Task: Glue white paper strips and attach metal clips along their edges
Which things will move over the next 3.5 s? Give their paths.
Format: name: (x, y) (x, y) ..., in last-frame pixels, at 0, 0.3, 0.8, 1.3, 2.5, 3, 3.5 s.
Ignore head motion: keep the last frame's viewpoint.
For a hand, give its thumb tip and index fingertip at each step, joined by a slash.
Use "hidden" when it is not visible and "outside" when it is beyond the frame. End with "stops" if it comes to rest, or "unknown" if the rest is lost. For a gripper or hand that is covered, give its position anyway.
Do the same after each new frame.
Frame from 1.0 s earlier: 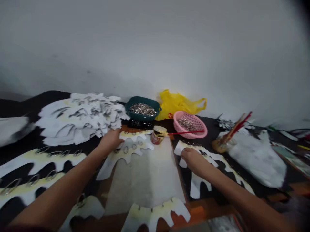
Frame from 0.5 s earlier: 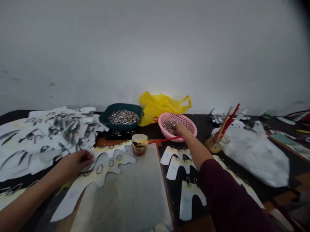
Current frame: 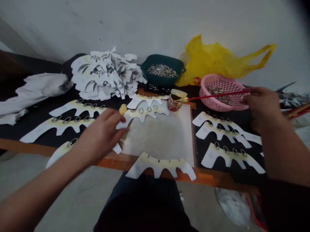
oval metal clip: (245, 100) (197, 148) (150, 157) stops
left hand: (128, 129)/(126, 125) (138, 184)/(141, 177) (146, 187)/(148, 175) (155, 197)/(152, 168) unknown
right hand: (246, 94)/(249, 93) (196, 149)/(196, 144) (149, 155)/(149, 155) (150, 152)/(149, 154) (166, 121)/(166, 124) unknown

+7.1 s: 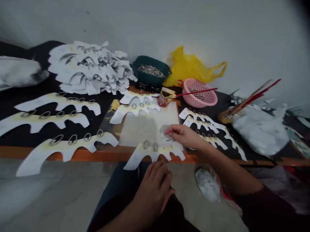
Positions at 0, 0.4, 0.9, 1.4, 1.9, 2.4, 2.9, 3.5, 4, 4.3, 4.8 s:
oval metal clip: (168, 137) (163, 147) stops
oval metal clip: hidden hidden hidden hidden hidden hidden (144, 86) (175, 142) (171, 147) stops
left hand: (171, 186)/(173, 175) (176, 176)/(174, 164) (182, 177)/(174, 157) (187, 187)/(176, 160) (152, 178)/(150, 163) unknown
right hand: (169, 133)/(165, 134) (166, 143)/(161, 144) (164, 144)/(162, 145) (166, 144)/(162, 147) (148, 93)/(146, 94) (139, 91)/(140, 88) (141, 87)/(142, 86) (179, 141)/(175, 141) (173, 143)/(172, 144) stops

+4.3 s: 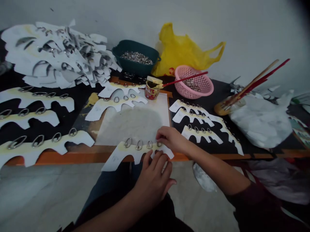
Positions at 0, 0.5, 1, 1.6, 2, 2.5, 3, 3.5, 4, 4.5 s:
white scalloped paper strip: (139, 152) (138, 151) (140, 149) (137, 152) (139, 146) (139, 115) stops
white scalloped paper strip: (201, 134) (201, 134) (201, 134) (201, 134) (201, 134) (201, 134) (201, 134) (201, 133) (200, 142) (178, 145)
oval metal clip: (128, 142) (128, 142) (128, 142) (127, 144) (126, 140) (128, 109) (131, 109) stops
oval metal clip: (139, 145) (139, 145) (139, 145) (138, 146) (137, 142) (139, 111) stops
oval metal clip: (150, 145) (150, 145) (150, 145) (148, 146) (148, 141) (148, 111) stops
oval metal clip: (159, 144) (159, 144) (159, 142) (157, 144) (159, 138) (158, 109) stops
left hand: (175, 181)/(171, 164) (178, 183)/(173, 155) (138, 176)/(135, 161) (109, 166)/(111, 160) (115, 157)/(120, 153) (124, 122)/(125, 118) (131, 135)/(129, 124) (193, 139)/(190, 125) (194, 146)/(189, 130) (164, 170)/(160, 145)
right hand: (159, 140)/(158, 141) (160, 139)/(158, 142) (161, 139)/(157, 142) (167, 151)/(167, 147) (168, 144)/(168, 141) (165, 113)/(165, 111) (174, 141)/(168, 138) (223, 140)/(220, 134) (224, 144)/(221, 139) (177, 135)/(175, 133)

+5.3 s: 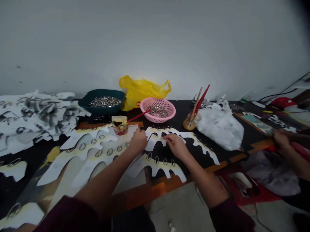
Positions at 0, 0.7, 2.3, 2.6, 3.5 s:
white scalloped paper strip: (157, 140) (168, 130) hidden (65, 220) (69, 231)
white scalloped paper strip: (163, 131) (163, 131) (179, 130) (165, 144) (162, 148)
left hand: (147, 138)/(146, 135) (153, 132)/(154, 127) unknown
right hand: (166, 140)/(163, 140) (180, 130)/(180, 126) (177, 135)/(172, 132) (164, 146)/(162, 146) (73, 209)/(75, 207)

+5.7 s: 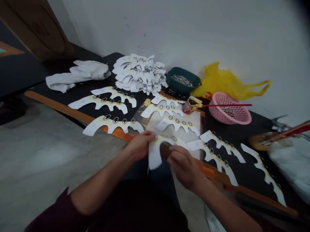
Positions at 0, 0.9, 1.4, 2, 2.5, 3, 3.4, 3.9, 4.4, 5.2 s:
white scalloped paper strip: (162, 142) (166, 154) (169, 154) (175, 149) (177, 151) (176, 151) (177, 153) (178, 159) (178, 161) (180, 162)
right hand: (173, 159)/(168, 157) (175, 147)/(172, 151) (175, 155)/(169, 154) (178, 151)/(176, 152) (177, 156)/(172, 157) (177, 151)/(178, 149) (177, 156)/(176, 150) (179, 162)/(179, 157) (179, 168)/(182, 159) (182, 169)/(185, 159)

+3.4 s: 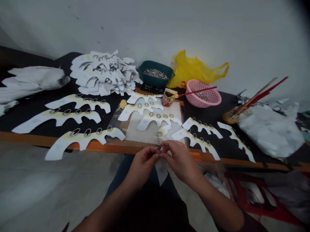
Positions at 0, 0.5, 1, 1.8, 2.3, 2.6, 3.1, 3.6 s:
white scalloped paper strip: (161, 150) (163, 155) (164, 157) (165, 158) (162, 152) (161, 150) (159, 148) (153, 157)
left hand: (162, 154)/(161, 154) (165, 159)/(161, 157) (163, 162)/(160, 161) (165, 163)/(162, 163) (160, 156)/(157, 157) (158, 158)/(156, 159) (156, 156)/(154, 158) (156, 152)/(154, 153)
right hand: (161, 153)/(160, 147) (165, 158)/(163, 153) (166, 163)/(167, 154) (168, 164)/(169, 154) (168, 159)/(168, 155) (161, 159)/(161, 161) (162, 155)/(159, 156) (160, 151)/(156, 151)

